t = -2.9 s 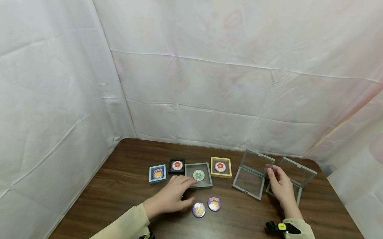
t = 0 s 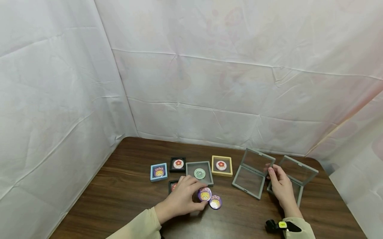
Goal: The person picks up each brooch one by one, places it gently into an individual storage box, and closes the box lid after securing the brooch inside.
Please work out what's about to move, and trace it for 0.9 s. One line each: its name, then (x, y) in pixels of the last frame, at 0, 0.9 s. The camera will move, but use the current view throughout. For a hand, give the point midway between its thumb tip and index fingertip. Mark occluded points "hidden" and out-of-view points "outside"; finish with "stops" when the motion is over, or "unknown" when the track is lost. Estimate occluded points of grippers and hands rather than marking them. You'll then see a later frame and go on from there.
round purple and yellow brooch: (205, 195) (229, 176)
left hand: (207, 197) (230, 179)

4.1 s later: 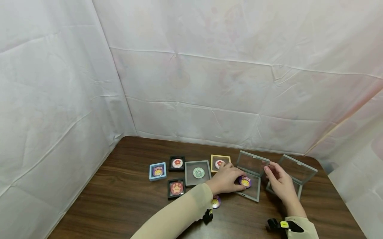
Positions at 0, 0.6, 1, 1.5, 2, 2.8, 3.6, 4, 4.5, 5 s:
left hand: (247, 184) (236, 166) (239, 175) (238, 182) (238, 181) (239, 177) (238, 177) (239, 175) stops
right hand: (266, 166) (263, 173) (259, 182) (255, 183) (255, 183) (259, 183) (259, 183) (259, 181) (258, 180) unknown

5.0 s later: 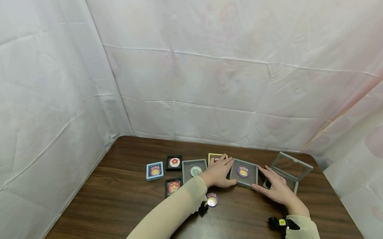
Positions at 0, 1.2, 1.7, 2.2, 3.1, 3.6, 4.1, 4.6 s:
gray hinged display box: (286, 175) (286, 175) (286, 175) (286, 175) (285, 178) (284, 179) (282, 186) (279, 192)
left hand: (236, 171) (232, 175) (222, 188) (215, 200) stops

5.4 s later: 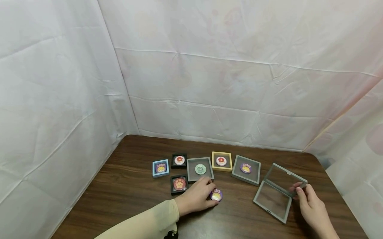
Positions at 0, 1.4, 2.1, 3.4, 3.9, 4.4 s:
round purple and yellow brooch: (216, 195) (220, 194) (247, 191) (272, 198) stops
left hand: (217, 198) (218, 198) (248, 193) (274, 200) (273, 200) (267, 197)

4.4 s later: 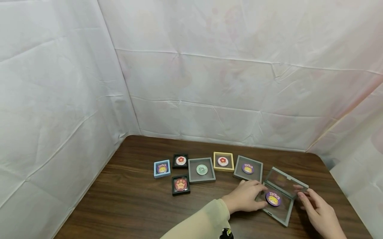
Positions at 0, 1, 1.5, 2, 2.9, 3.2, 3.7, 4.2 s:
gray hinged display box: (280, 196) (276, 202) stops
left hand: (269, 198) (260, 194) (260, 195) (262, 197) stops
right hand: (299, 194) (293, 203) (292, 204) (288, 207) stops

